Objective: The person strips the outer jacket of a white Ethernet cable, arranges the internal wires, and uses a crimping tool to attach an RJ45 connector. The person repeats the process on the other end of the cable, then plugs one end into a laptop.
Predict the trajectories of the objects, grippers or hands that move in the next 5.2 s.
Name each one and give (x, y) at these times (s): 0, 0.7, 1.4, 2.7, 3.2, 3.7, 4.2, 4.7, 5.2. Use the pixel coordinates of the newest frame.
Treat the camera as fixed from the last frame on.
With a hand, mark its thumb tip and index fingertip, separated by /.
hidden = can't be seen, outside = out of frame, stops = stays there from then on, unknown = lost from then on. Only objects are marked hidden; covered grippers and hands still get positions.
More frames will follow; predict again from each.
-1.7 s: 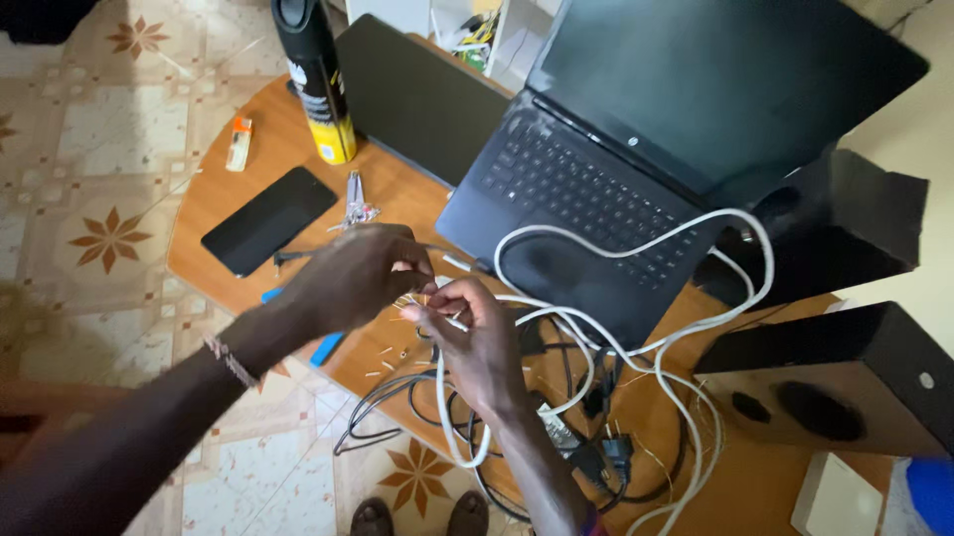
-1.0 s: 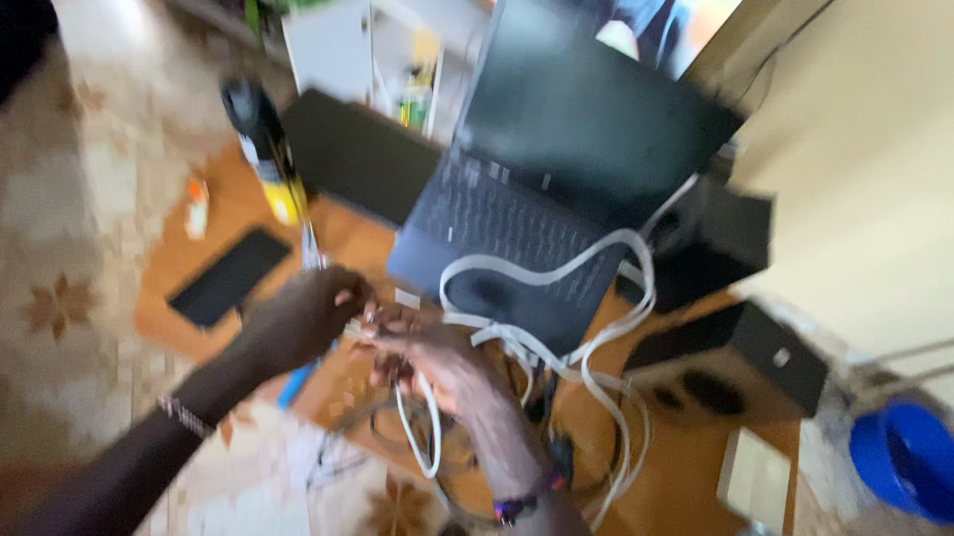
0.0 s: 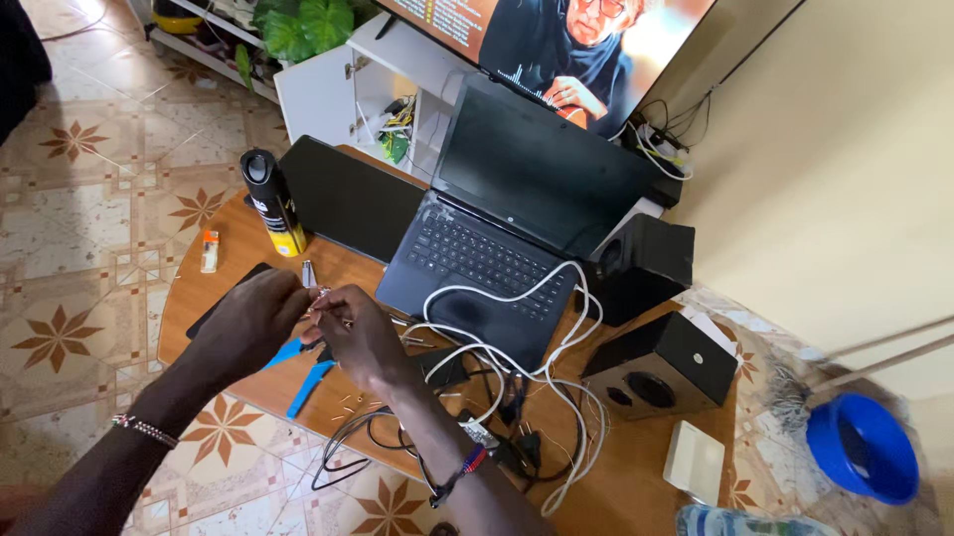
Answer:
white Ethernet cable: (484, 348) (481, 349) (471, 348) (471, 350) (487, 358) (497, 366) (488, 356) (454, 336) (469, 341)
left hand: (310, 298)/(300, 303) (311, 306)/(317, 306) (338, 330)/(322, 327) (353, 323)/(342, 310) (372, 307)/(377, 300) (309, 275)/(322, 280) (375, 362)/(375, 360) (385, 347)/(392, 351) (391, 346)/(397, 351)
right hand: (316, 313)/(317, 306) (331, 313)/(332, 313) (346, 319)/(343, 323) (361, 325)/(362, 312) (400, 344)/(396, 331) (405, 341)/(408, 332) (405, 334)/(405, 330) (405, 343)/(402, 352) (415, 340)/(405, 348)

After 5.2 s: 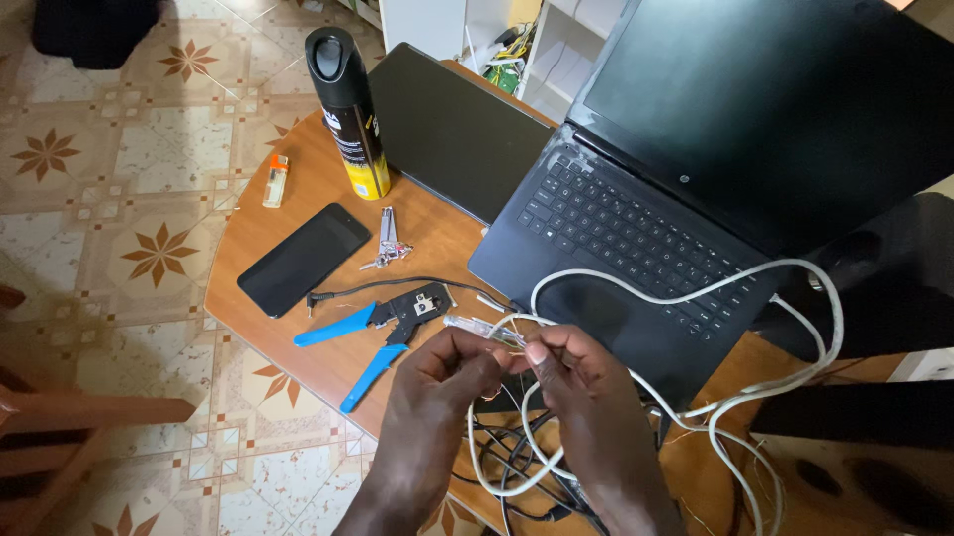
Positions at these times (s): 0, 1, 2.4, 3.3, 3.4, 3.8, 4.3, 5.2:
white Ethernet cable: (629, 372) (650, 401) (660, 396) (620, 391) (620, 389) (616, 388) (612, 390) (612, 382)
left hand: (496, 356)/(503, 363) (507, 360)/(502, 353) (422, 249)/(440, 253) (457, 306)/(452, 310) (459, 312)/(453, 314) (460, 338)/(454, 327) (464, 349)/(460, 342) (438, 353)/(458, 370)
right hand: (533, 349)/(514, 356) (522, 372)/(515, 371) (462, 268)/(461, 266) (485, 332)/(485, 326) (484, 334)/(484, 327) (482, 350)/(484, 340) (482, 371)/(485, 366) (490, 380)/(491, 371)

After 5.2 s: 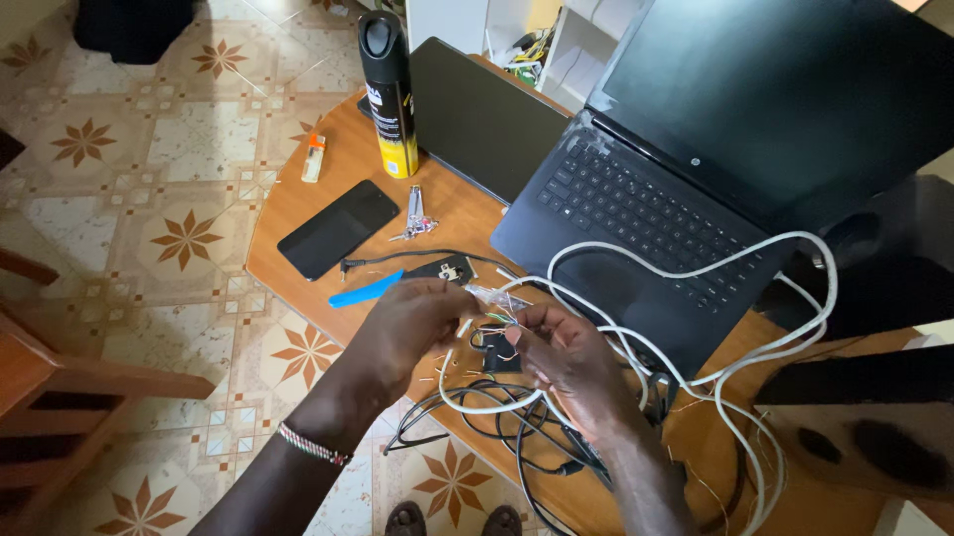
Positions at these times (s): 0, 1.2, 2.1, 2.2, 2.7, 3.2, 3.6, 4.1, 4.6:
left hand: (468, 303)/(485, 320) (488, 311)/(497, 324) (479, 326)/(489, 334) (484, 331)/(490, 343) (488, 330)/(490, 335) (487, 349)/(482, 342) (492, 344)/(494, 352) (477, 348)/(484, 354) (474, 319)/(469, 319)
right hand: (513, 333)/(513, 329) (511, 325)/(508, 325) (511, 343)/(505, 344) (514, 349)/(505, 345) (509, 348)/(505, 348) (516, 344)/(508, 346) (514, 346)/(510, 344) (517, 347)/(512, 341) (501, 326)/(496, 323)

